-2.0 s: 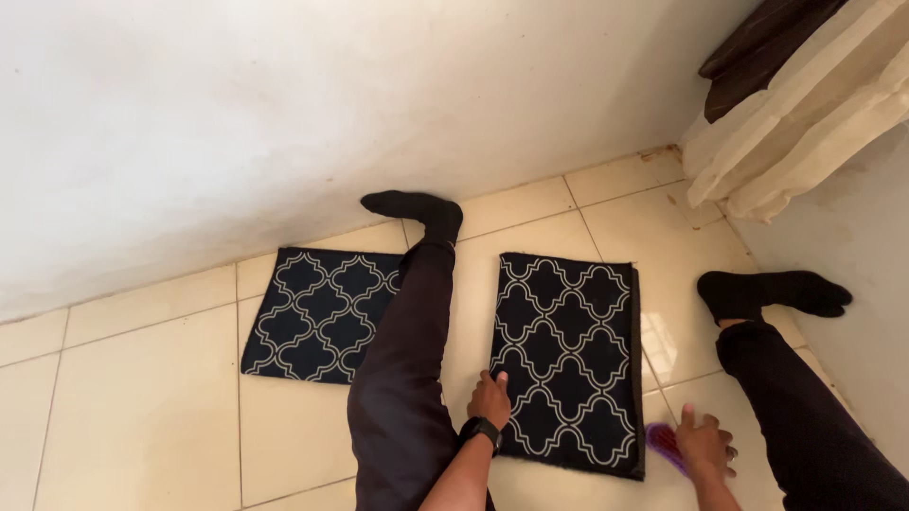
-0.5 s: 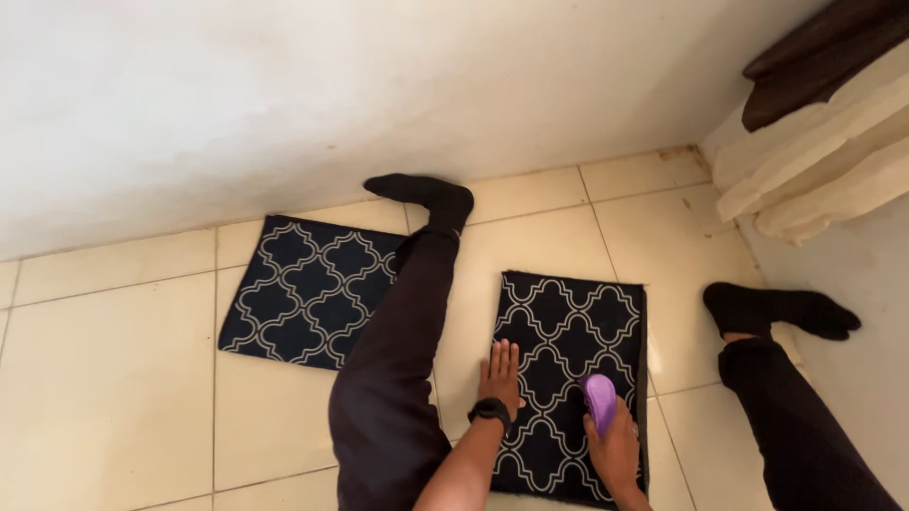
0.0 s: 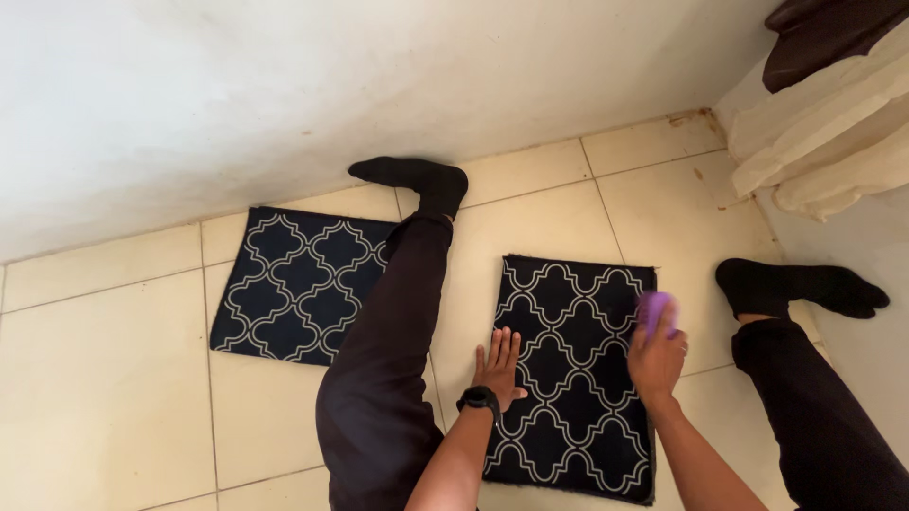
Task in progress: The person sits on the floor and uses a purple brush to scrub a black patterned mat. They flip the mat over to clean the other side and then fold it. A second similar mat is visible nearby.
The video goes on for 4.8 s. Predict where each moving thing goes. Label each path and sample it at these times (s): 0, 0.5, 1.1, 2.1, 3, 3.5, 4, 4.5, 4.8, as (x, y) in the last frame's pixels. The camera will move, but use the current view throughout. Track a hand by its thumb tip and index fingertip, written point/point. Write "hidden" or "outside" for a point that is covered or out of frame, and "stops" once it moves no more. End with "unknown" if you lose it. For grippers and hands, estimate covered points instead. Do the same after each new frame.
black patterned mat: (574, 376) (574, 402) (575, 403) (579, 397) (583, 398) (581, 395) (577, 394) (571, 400) (556, 396)
purple scrub brush: (655, 318) (565, 399) (601, 344) (619, 305) (632, 299) (611, 274) (640, 319) (704, 304) (633, 330)
left hand: (526, 391)/(515, 334) (523, 389)/(519, 335) (522, 384)/(513, 327) (525, 381)/(514, 325) (528, 380)/(517, 326) (527, 380)/(515, 325) (520, 374)/(507, 321) (498, 370)/(502, 319) (526, 327)/(536, 271)
right hand: (642, 331)/(673, 305) (565, 422)/(568, 380) (592, 362)/(602, 334) (608, 313)/(629, 285) (616, 306)/(624, 280) (599, 285)/(622, 257) (627, 332)/(642, 307) (687, 319)/(714, 293) (626, 349)/(642, 316)

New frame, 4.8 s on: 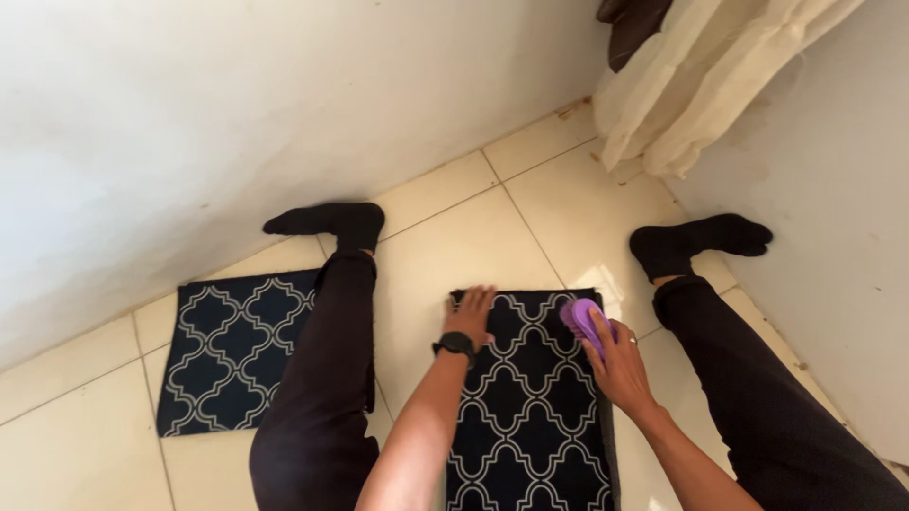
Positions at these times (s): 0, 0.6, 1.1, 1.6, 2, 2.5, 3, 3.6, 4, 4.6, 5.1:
black patterned mat: (530, 405) (525, 318) (520, 327) (537, 349) (563, 389) (562, 391) (560, 394) (564, 393) (561, 398) (561, 392) (545, 397)
purple scrub brush: (588, 325) (605, 330) (564, 371) (571, 410) (582, 465) (548, 397) (525, 407) (509, 378) (517, 362) (545, 437) (644, 373)
left hand: (494, 340)/(493, 284) (516, 412)/(494, 415) (444, 355)/(417, 317) (475, 366)/(451, 359) (496, 390)/(477, 383) (485, 381)/(475, 371) (489, 388)/(474, 377) (491, 386)/(475, 375) (488, 384)/(474, 374) (487, 381)/(473, 370) (487, 373)/(461, 363)
right hand: (586, 344)/(594, 310) (599, 338)/(604, 309) (571, 392)/(562, 352) (582, 430)/(571, 389) (579, 472)/(568, 429) (579, 405)/(560, 388) (558, 403)/(522, 399) (544, 383)/(504, 376) (537, 379)/(529, 352) (566, 441)/(540, 413) (655, 360)/(651, 363)

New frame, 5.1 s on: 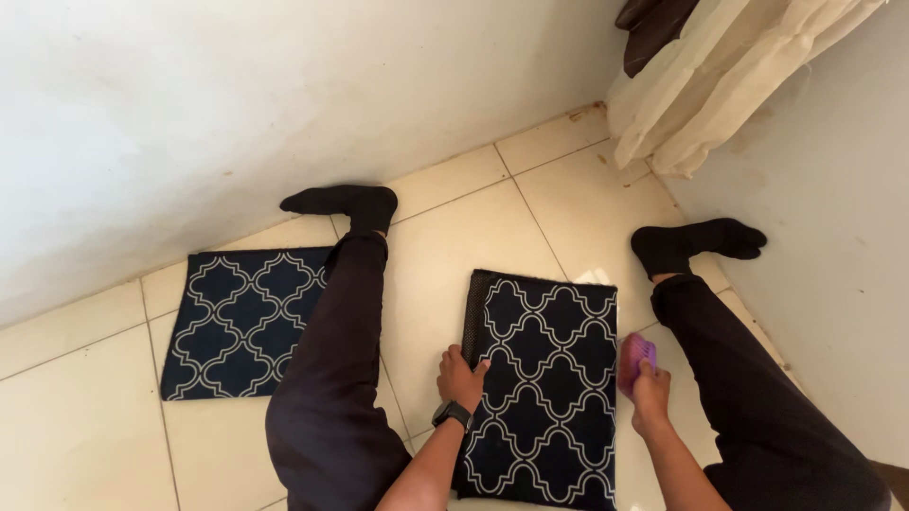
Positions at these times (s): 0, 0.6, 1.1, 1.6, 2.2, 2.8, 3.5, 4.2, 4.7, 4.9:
black patterned mat: (540, 386) (551, 383) (551, 379) (552, 380) (529, 380) (532, 417) (551, 428) (542, 430) stops
purple scrub brush: (636, 365) (676, 401) stops
left hand: (485, 361)/(460, 350) (505, 347)/(493, 339) (498, 336)/(493, 330) (507, 335)/(485, 320) (479, 331)/(472, 300) (516, 356)/(535, 347) (473, 348)/(475, 343) (491, 348)/(485, 328) (486, 348)/(495, 339) (489, 354)/(487, 342)
right hand: (646, 355)/(642, 360) (605, 394)/(633, 404) (611, 392)/(629, 402) (604, 389)/(627, 395) (576, 397)/(603, 393) (559, 367)/(557, 321) (592, 368)/(597, 356) (567, 374)/(576, 365) (582, 370)/(598, 365) (587, 380)/(601, 371)

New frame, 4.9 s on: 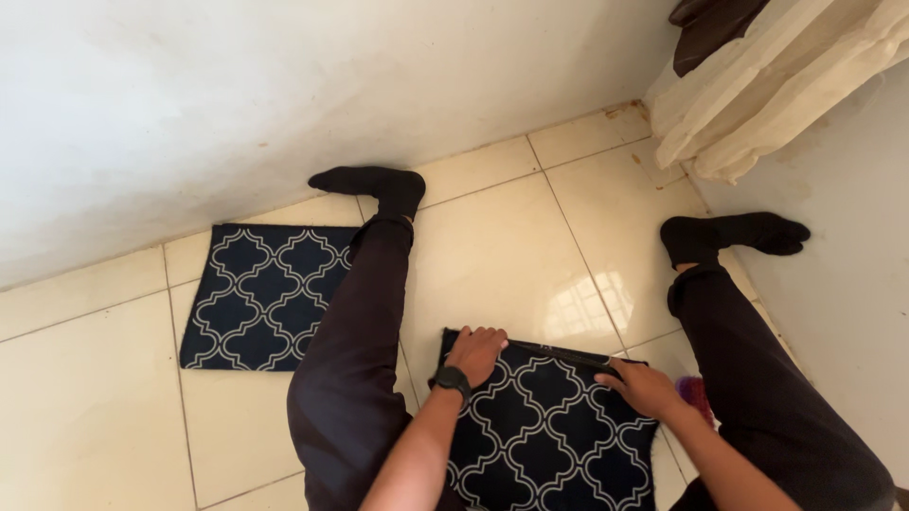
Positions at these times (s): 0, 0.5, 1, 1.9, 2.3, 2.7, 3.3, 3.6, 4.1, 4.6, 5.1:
black patterned mat: (550, 431) (546, 435) (584, 261) (559, 282) (563, 290) stops
purple scrub brush: (695, 399) (695, 399) (695, 399) (695, 399) (695, 399) (702, 414) (623, 347) (559, 375) (573, 364) (542, 398) (588, 369)
left hand: (502, 347)/(500, 335) (507, 369)/(488, 356) (521, 240)/(513, 217) (488, 412)/(491, 406) (525, 394)/(521, 351) (525, 392)/(520, 355) (528, 393)/(523, 355) (528, 393)/(524, 353) (525, 394)/(520, 355) (508, 413)/(516, 351) (498, 413)/(474, 341)
right hand: (600, 378)/(614, 370) (599, 380)/(606, 362) (687, 252)/(699, 219) (592, 426)/(584, 405) (543, 386)/(561, 350) (649, 370)/(695, 362) (607, 344)/(633, 348) (558, 370)/(566, 366) (542, 385)/(558, 354) (536, 416)/(563, 382) (572, 379)/(598, 357)

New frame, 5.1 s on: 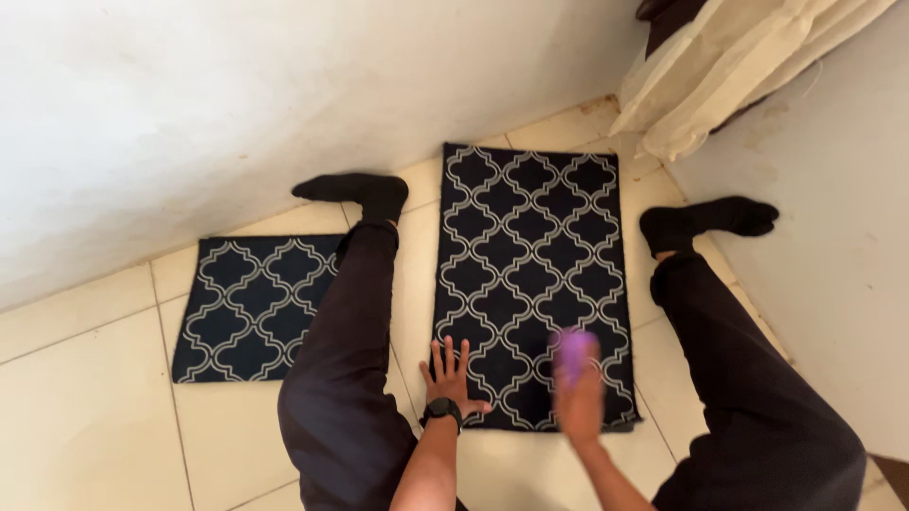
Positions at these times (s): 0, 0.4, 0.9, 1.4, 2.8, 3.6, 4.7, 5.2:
purple scrub brush: (574, 358) (636, 377) (558, 374) (470, 356) (568, 363) (597, 321) (558, 361) (517, 310)
left hand: (492, 409)/(465, 339) (496, 426)/(470, 352) (479, 387)/(436, 335) (486, 399)/(436, 344) (481, 391)/(430, 333) (490, 393)/(439, 339) (468, 343)/(443, 321) (494, 379)/(444, 326)
right hand: (562, 371)/(587, 348) (609, 380)/(644, 365) (555, 394)/(570, 360) (474, 377)/(485, 343) (565, 362)/(593, 346) (584, 327)/(604, 318) (547, 371)/(575, 349) (510, 326)/(527, 298)

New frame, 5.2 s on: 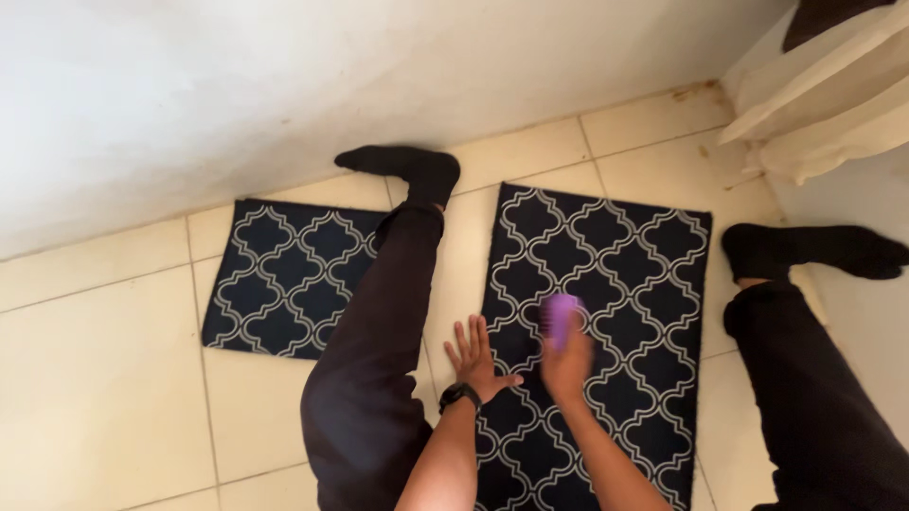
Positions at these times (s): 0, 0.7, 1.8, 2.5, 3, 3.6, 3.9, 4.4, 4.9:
purple scrub brush: (561, 322) (517, 308) (529, 274) (522, 227) (561, 250) (717, 239) (525, 266) (546, 208) (513, 302)
right hand: (550, 336)/(572, 308) (517, 328)/(527, 299) (535, 287)/(548, 258) (516, 239)/(532, 212) (552, 263)/(558, 257) (693, 250)/(728, 227) (516, 281)/(528, 254) (542, 229)/(550, 195) (521, 327)/(510, 294)

